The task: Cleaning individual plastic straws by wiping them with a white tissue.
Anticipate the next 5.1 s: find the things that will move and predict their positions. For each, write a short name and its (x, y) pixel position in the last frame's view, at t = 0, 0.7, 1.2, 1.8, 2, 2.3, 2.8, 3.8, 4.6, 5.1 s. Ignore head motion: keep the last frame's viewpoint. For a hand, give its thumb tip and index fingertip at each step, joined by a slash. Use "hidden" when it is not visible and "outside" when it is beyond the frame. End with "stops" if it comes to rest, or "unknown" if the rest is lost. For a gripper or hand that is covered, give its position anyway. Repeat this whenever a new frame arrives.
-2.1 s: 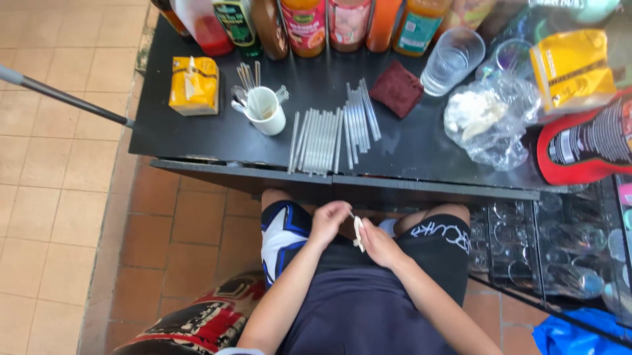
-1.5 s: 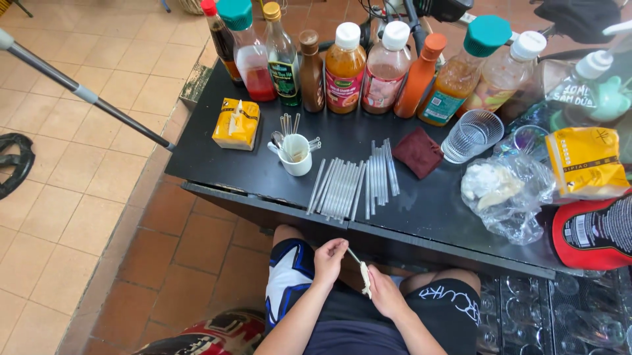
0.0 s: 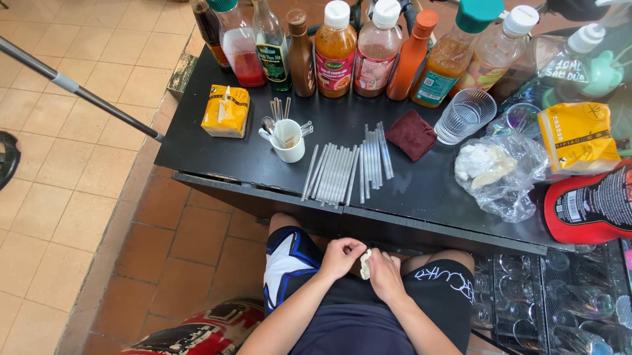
white tissue: (365, 264) (366, 264) (363, 261) (364, 262) (361, 256) (364, 256) (389, 245) (452, 234) (415, 237) (442, 233)
clear plastic straw: (363, 253) (355, 243) (355, 244) (353, 240) (353, 239) (352, 237) (372, 220) (412, 247) (412, 236) (400, 227)
left hand: (363, 247)/(363, 247) (345, 231)/(346, 230) (348, 234)/(349, 234) (361, 246)/(361, 245) (356, 237)/(358, 237) (341, 226)/(344, 226) (334, 225)/(339, 230) (384, 262)/(392, 264) (388, 256)/(392, 256) (377, 251)/(382, 251)
right hand: (368, 258)/(371, 259) (368, 259)/(368, 261) (367, 256)/(368, 259) (366, 257)/(368, 257) (365, 252)/(368, 252) (367, 253)/(368, 257) (384, 243)/(378, 239) (468, 227)/(452, 226) (422, 223)/(412, 228) (453, 223)/(442, 215)

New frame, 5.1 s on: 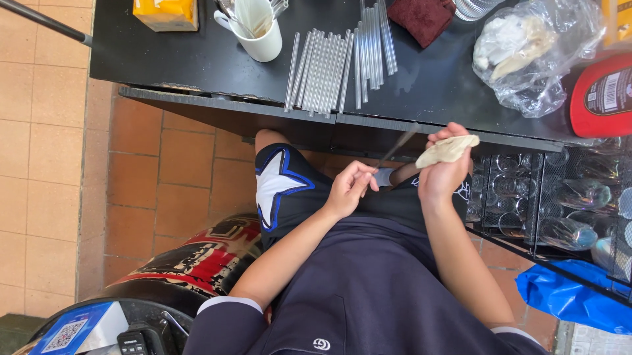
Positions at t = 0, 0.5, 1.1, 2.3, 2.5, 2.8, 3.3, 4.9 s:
white tissue: (446, 150) (390, 166) (407, 165) (391, 163) (397, 163) (413, 167) (453, 152) (379, 181)
clear plastic straw: (397, 147) (409, 153) (414, 160) (404, 148) (404, 153) (410, 161) (401, 171) hidden
left hand: (370, 177)/(376, 176) (375, 181)/(374, 178) (384, 181)/(382, 178) (384, 185)/(382, 188) (382, 185)/(379, 186) (381, 183)/(377, 180) (381, 182)/(385, 190) (273, 11)/(264, 30)
right hand: (460, 137)/(448, 129) (384, 161)/(369, 153) (438, 144)/(415, 132) (402, 155)/(408, 133) (387, 156)/(393, 143) (395, 156)/(388, 169) (445, 133)/(429, 158) (370, 176)/(362, 170)

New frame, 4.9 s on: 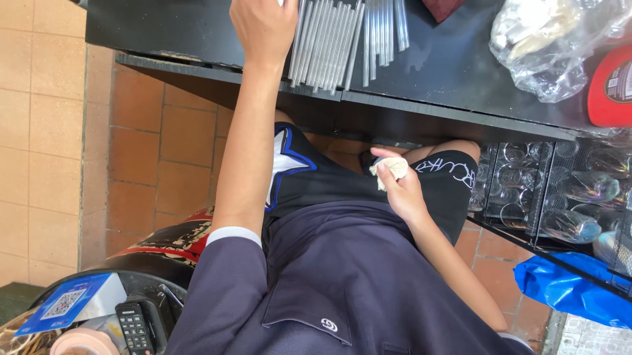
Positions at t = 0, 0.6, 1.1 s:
white tissue: (389, 170) (384, 171) (395, 143)
left hand: outside/(279, 2) (234, 60)/(224, 48) (398, 187)/(393, 181)
right hand: (381, 164)/(373, 157) (382, 165)/(385, 166) (418, 144)/(397, 137)

